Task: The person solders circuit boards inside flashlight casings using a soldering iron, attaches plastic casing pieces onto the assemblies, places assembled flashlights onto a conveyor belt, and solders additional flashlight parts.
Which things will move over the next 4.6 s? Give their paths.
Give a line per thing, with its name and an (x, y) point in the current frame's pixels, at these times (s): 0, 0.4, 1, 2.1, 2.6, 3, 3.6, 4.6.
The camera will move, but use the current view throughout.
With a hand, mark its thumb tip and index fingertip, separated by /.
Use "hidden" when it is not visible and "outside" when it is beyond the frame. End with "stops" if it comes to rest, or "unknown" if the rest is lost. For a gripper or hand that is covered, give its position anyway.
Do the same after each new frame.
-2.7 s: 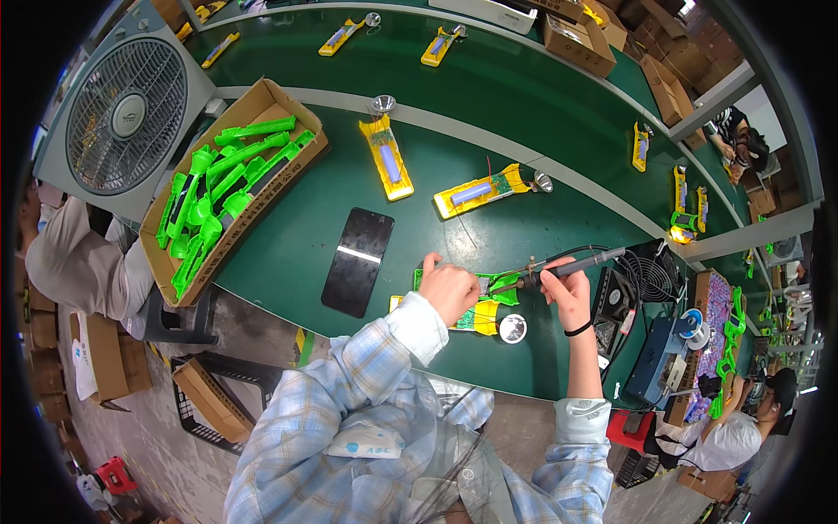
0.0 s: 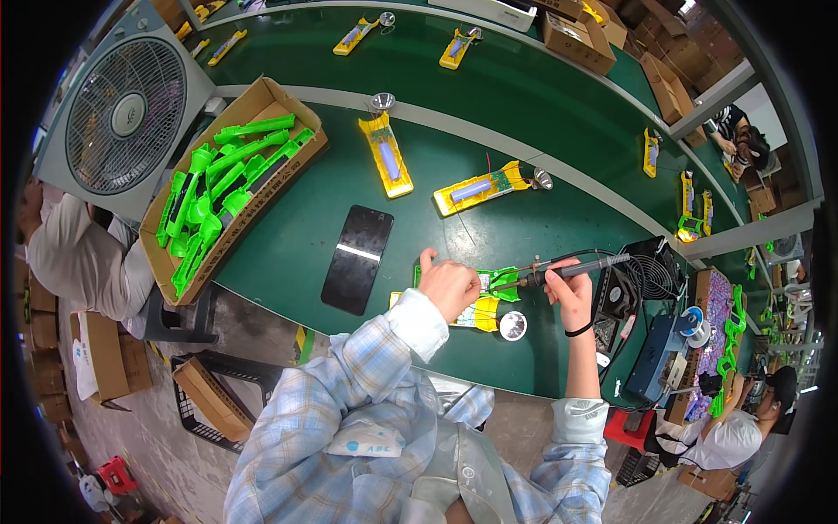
gray soldering iron: (563, 272) (563, 272) hidden (566, 276) (567, 275) (567, 274) (580, 277) (622, 335)

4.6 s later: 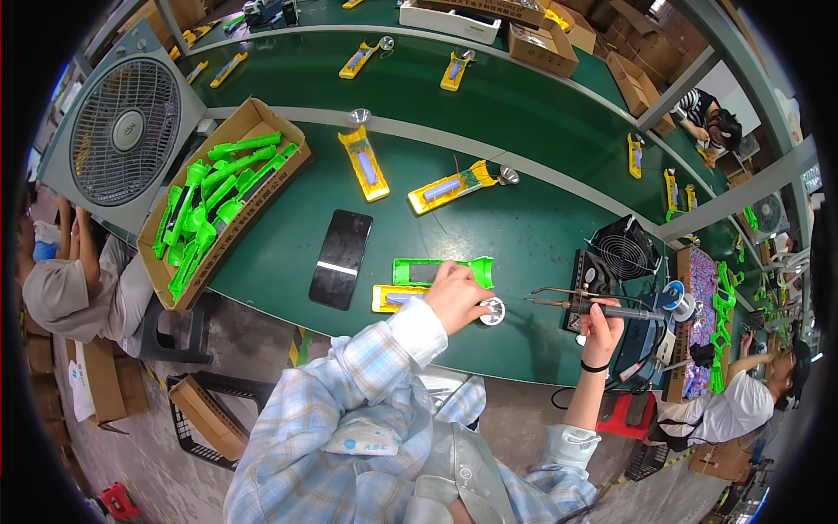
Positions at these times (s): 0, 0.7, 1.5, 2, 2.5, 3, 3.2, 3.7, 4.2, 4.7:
gray soldering iron: (598, 309) (543, 263) (503, 248) (484, 250) (477, 251) (476, 250) (475, 250) (475, 249) (474, 249) (481, 254)
left hand: (488, 306)/(490, 298) (419, 284)/(419, 278) (396, 285)/(396, 285) stops
right hand: (596, 306)/(595, 301) (532, 264)/(533, 257) (480, 253)/(481, 248) (463, 258)/(467, 253) (457, 260)/(461, 255) (455, 261)/(457, 256) (455, 260)/(457, 255) (454, 257)/(457, 252) (453, 258)/(457, 251) (459, 263)/(463, 255)

